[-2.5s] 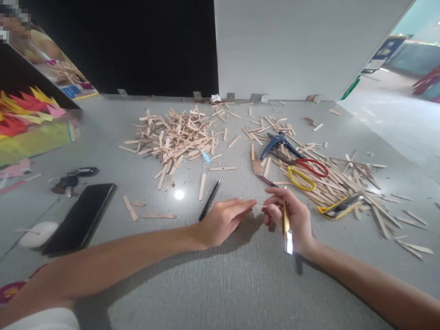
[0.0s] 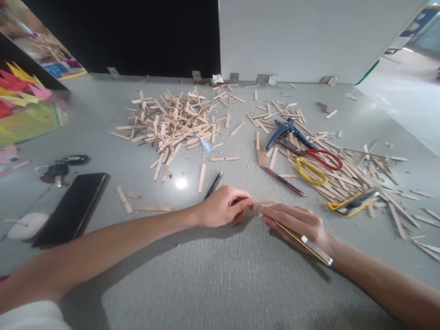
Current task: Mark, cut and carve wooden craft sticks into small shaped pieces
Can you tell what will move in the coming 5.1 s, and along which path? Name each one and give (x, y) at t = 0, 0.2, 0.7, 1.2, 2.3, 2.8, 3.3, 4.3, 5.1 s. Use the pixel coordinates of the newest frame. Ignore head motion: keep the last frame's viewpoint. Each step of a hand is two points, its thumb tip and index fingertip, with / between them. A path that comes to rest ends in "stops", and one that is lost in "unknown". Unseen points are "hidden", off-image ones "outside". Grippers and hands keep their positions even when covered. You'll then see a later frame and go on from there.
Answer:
yellow and silver utility knife: (297, 238) (295, 240) (292, 249) (271, 215) (261, 207) (264, 206) (270, 211) (261, 200) (277, 197)
wooden craft stick: (263, 204) (263, 203) (263, 208) (257, 192) (254, 190) (256, 188) (256, 187) (256, 184) (253, 185)
left hand: (255, 202)/(252, 216) (256, 202)/(251, 218) (258, 206)/(250, 221) (251, 192)/(248, 208) (248, 190)/(244, 207) (254, 186)/(247, 205) (253, 196)/(249, 209) (259, 188)/(252, 206) (257, 188)/(251, 205)
right hand: (267, 220)/(254, 211) (267, 222)/(251, 211) (267, 225)/(250, 214) (261, 203)/(252, 200) (252, 205)/(250, 200) (257, 206)/(251, 199) (251, 208)/(252, 206) (262, 205)/(251, 200) (266, 206)/(252, 202)

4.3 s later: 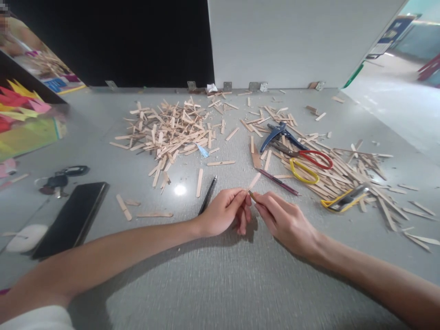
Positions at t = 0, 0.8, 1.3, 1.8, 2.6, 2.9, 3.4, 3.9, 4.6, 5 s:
yellow and silver utility knife: (257, 201) (272, 197) (282, 194) (281, 194) (270, 211) stops
wooden craft stick: (251, 185) (248, 187) (257, 194) (257, 200) (250, 188) stops
left hand: (254, 189)/(249, 207) (253, 189)/(248, 206) (253, 196)/(251, 212) (254, 200)/(258, 213) (253, 194)/(246, 204) (253, 195)/(245, 206) (255, 196)/(246, 209) (255, 197)/(245, 209) (256, 195)/(248, 210) (256, 193)/(248, 208)
right hand: (258, 205)/(248, 201) (262, 206)/(249, 203) (266, 195)/(264, 185) (268, 191)/(268, 199) (257, 206)/(253, 219) (256, 205)/(255, 221) (256, 206)/(257, 223) (253, 205)/(255, 225) (257, 205)/(258, 222) (259, 204)/(256, 219)

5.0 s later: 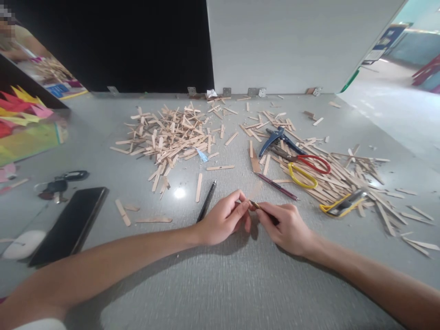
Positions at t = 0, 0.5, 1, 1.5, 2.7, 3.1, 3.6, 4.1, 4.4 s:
yellow and silver utility knife: (269, 216) (270, 216) (268, 218) (268, 216) (271, 211) (285, 196) (282, 195) (279, 202) (280, 203)
wooden craft stick: (250, 196) (251, 197) (253, 196) (253, 196) (253, 196) (258, 208) (256, 200) (255, 205) (256, 206)
left hand: (255, 199)/(248, 213) (256, 202)/(247, 215) (251, 203)/(246, 214) (254, 199)/(245, 213) (254, 199)/(251, 211) (257, 206)/(242, 220) (249, 205)/(240, 216) (250, 209)/(245, 218) (255, 210)/(250, 217)
right hand: (258, 210)/(256, 225) (256, 210)/(253, 228) (254, 211)/(259, 229) (254, 210)/(262, 229) (260, 204)/(260, 218) (276, 197)/(268, 201) (272, 198)/(265, 198) (268, 201)/(265, 204) (268, 201)/(270, 213)

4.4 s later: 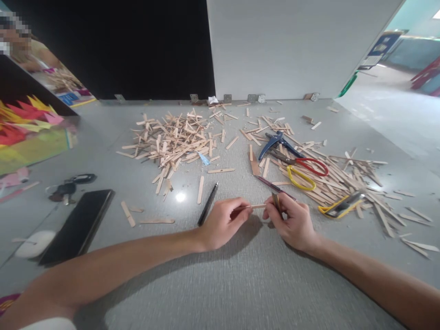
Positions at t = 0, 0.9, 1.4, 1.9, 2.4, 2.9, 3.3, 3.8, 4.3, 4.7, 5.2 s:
yellow and silver utility knife: (278, 204) (284, 202) (279, 207) (281, 209) (275, 215) (268, 220) (268, 221) (268, 219) (269, 218) stops
wooden craft stick: (256, 207) (260, 205) (252, 197) (256, 206) (247, 192) (247, 197) stops
left hand: (255, 211)/(250, 218) (257, 209)/(257, 215) (257, 206)/(257, 213) (256, 208)/(257, 217) (254, 203)/(250, 200) (255, 210)/(249, 198) (250, 210)/(250, 198) (249, 210)/(252, 202) (252, 203)/(250, 200) (250, 200)/(251, 201) (251, 197)/(251, 199)
right hand: (267, 202)/(269, 214) (271, 197)/(268, 201) (268, 200)/(259, 192) (269, 200)/(262, 199) (266, 211)/(264, 207) (258, 217)/(254, 214) (257, 216)/(253, 214) (256, 216)/(255, 216) (257, 213)/(252, 214) (256, 213)/(251, 214) (260, 211)/(256, 211)

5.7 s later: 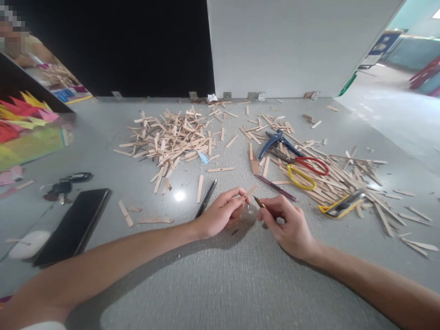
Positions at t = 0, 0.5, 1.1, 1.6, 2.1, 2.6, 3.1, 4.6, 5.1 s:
left hand: (250, 196)/(246, 205) (249, 200)/(245, 205) (248, 200)/(250, 203) (251, 205)/(251, 201) (251, 206)/(252, 203) (252, 202)/(248, 197) (248, 200)/(244, 198) (251, 203)/(255, 212) (251, 203)/(256, 216)

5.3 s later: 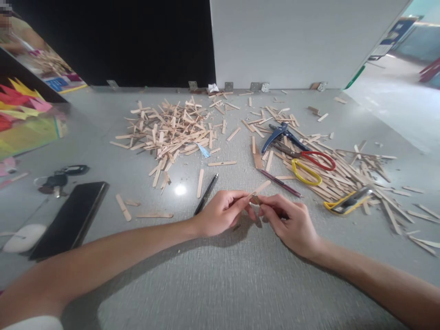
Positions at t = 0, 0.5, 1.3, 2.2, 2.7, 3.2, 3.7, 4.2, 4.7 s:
yellow and silver utility knife: (273, 209) (268, 210) (272, 207) (273, 208) (270, 203) (273, 202) (272, 203) (268, 199) (260, 196)
wooden craft stick: (258, 191) (249, 188) (253, 188) (254, 189) (248, 183) (256, 186) (238, 183) (235, 180) (231, 192)
left hand: (257, 197)/(263, 213) (256, 201)/(251, 205) (259, 199)/(257, 213) (259, 200)/(250, 217) (257, 195)/(258, 197) (257, 198)/(260, 202) (245, 177)/(243, 192) (243, 178)/(242, 180) (236, 185)/(232, 181)
right hand: (264, 204)/(256, 206) (255, 206)/(252, 209) (261, 201)/(252, 205) (261, 201)/(254, 205) (265, 202)/(256, 201) (267, 198)/(256, 194) (265, 200)/(255, 196) (264, 201)/(250, 185) (261, 203)/(249, 181)

